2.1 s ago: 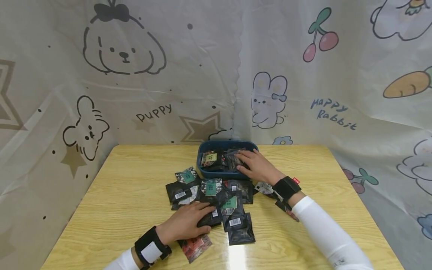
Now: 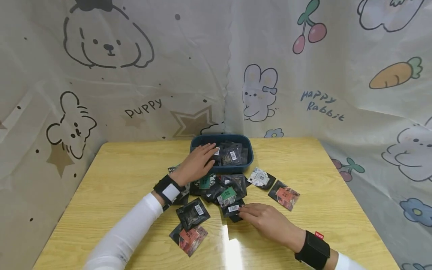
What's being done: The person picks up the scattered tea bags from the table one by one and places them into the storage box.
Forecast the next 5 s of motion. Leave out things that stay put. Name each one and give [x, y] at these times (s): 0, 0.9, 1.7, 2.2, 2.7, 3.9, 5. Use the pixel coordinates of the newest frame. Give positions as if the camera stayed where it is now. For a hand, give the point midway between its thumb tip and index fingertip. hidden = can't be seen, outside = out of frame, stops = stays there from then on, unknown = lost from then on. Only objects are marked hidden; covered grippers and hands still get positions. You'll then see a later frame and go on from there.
black tea bag with barcode: [193, 214] [199, 210] [203, 196] [212, 153] [216, 151] [210, 152] [210, 152]
red and black tea bag: [188, 238] [188, 238] [188, 238] [188, 238] [188, 238] [195, 240] [198, 224]
black tea bag with barcode: [234, 209] [229, 147] [228, 150] [231, 151] [231, 151] [231, 151] hidden
white and black tea bag: hidden [247, 204] [247, 204] [242, 205] [241, 200] [254, 180] [235, 155]
left hand: [212, 156] [199, 214] [194, 198] [203, 151] [213, 146] [199, 221] [192, 222]
right hand: [238, 213] [232, 150] [228, 157] [233, 207] [237, 203] [252, 175] [233, 159]

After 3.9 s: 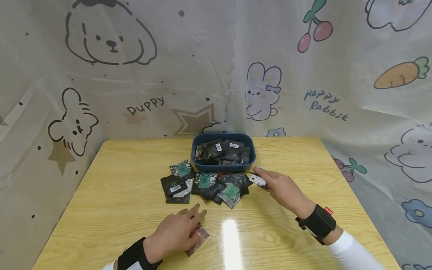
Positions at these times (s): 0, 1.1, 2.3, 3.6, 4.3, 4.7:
red and black tea bag: [198, 238] [200, 223] [218, 153] [209, 158] stops
green and black tea bag: [205, 182] [205, 182] [205, 182] [210, 186] [213, 194] [206, 189]
white and black tea bag: [257, 179] [237, 154] [240, 157] stops
red and black tea bag: [286, 198] [286, 198] [282, 196] [246, 148] [230, 149] [235, 148]
left hand: [201, 220] [194, 220] [216, 150] [204, 190] [201, 192] [200, 188]
right hand: [254, 174] [235, 158] [277, 199] [249, 150] [226, 155] [228, 193]

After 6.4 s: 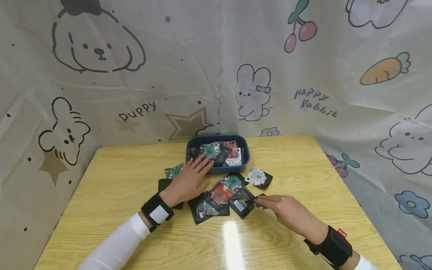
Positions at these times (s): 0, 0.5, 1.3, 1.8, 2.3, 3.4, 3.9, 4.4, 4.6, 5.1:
black tea bag with barcode: [198, 210] [205, 208] [208, 204] [204, 193] [204, 163] [209, 154] [200, 156] stops
black tea bag with barcode: hidden hidden hidden hidden [203, 190] [203, 190] [203, 190] [208, 197] [208, 202] [212, 205]
green and black tea bag: [261, 202] [241, 156] [226, 154] stops
black tea bag with barcode: [242, 203] [242, 203] [242, 203] [242, 203] [241, 204] [247, 202] [256, 173] [233, 144] [225, 143] [226, 145]
red and black tea bag: [221, 194] [221, 194] [213, 195] [207, 184] [207, 193] stops
left hand: [208, 171] [208, 214] [193, 206] [192, 195] [198, 168] [208, 153] [209, 176] [207, 199] [206, 204] [209, 207]
right hand: [258, 200] [248, 158] [222, 154] [229, 179] [234, 210] [245, 201] [257, 174] [236, 147] [227, 143] unknown

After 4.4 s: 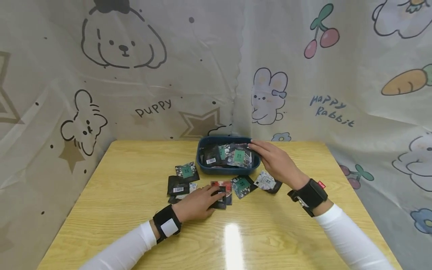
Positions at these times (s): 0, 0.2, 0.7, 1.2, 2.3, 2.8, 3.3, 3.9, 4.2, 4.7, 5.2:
black tea bag with barcode: [218, 197] [218, 202] [221, 206] [221, 204] [218, 160] [226, 154] [219, 150] stops
black tea bag with barcode: [178, 186] [178, 186] [178, 186] [178, 186] hidden hidden hidden [180, 188] [187, 190] [195, 188] [201, 185]
white and black tea bag: [267, 181] [267, 181] [267, 181] [265, 182] [269, 191] [279, 205] [279, 190] [244, 148] [236, 148] stops
left hand: [217, 199] [215, 204] [218, 207] [216, 203] [210, 162] [219, 151] [206, 157] [187, 192] [186, 193] [192, 188] [196, 184]
right hand: [249, 149] [240, 145] unknown

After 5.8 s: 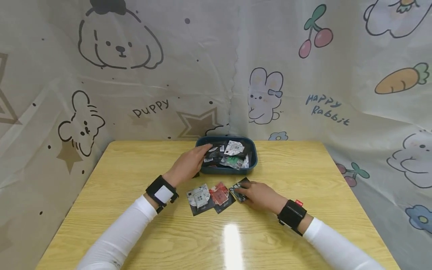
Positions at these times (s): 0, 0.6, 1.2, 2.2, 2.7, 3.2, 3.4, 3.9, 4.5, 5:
white and black tea bag: [200, 200] [200, 200] [200, 200] [200, 205] [196, 200] [206, 158] [211, 152] [217, 146] [213, 150] [213, 150]
green and black tea bag: [182, 170] [182, 170] [182, 170] [182, 170] [182, 170] [182, 170] [182, 170] hidden hidden [192, 179]
green and black tea bag: [240, 190] [247, 202] [252, 205] [233, 147] [230, 148] [233, 147] stops
red and black tea bag: [221, 197] [221, 197] [221, 197] [221, 197] [221, 197] [217, 195] [221, 197] [233, 205] [250, 191] [249, 155]
left hand: [205, 151] [215, 144] [216, 156] [196, 203] [191, 198] [193, 161] [200, 154] [212, 148] [202, 153] [189, 179]
right hand: [234, 193] [244, 201] [252, 202] [233, 145] [226, 155] [214, 200] [217, 200] [235, 202] [252, 187] [251, 154]

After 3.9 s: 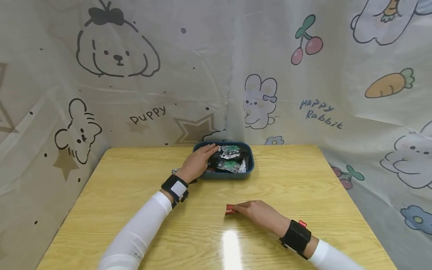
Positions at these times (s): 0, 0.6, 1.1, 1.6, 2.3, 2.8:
green and black tea bag: hidden hidden [189, 184] [189, 185] [218, 146] [225, 148]
red and black tea bag: [232, 209] [248, 195] [246, 158] [232, 152] [230, 157] [233, 157]
left hand: [209, 153] [200, 158] [187, 184] [185, 183] [210, 150] [216, 155]
right hand: [233, 207] [250, 191] [247, 158] [234, 152] [231, 163] [240, 163]

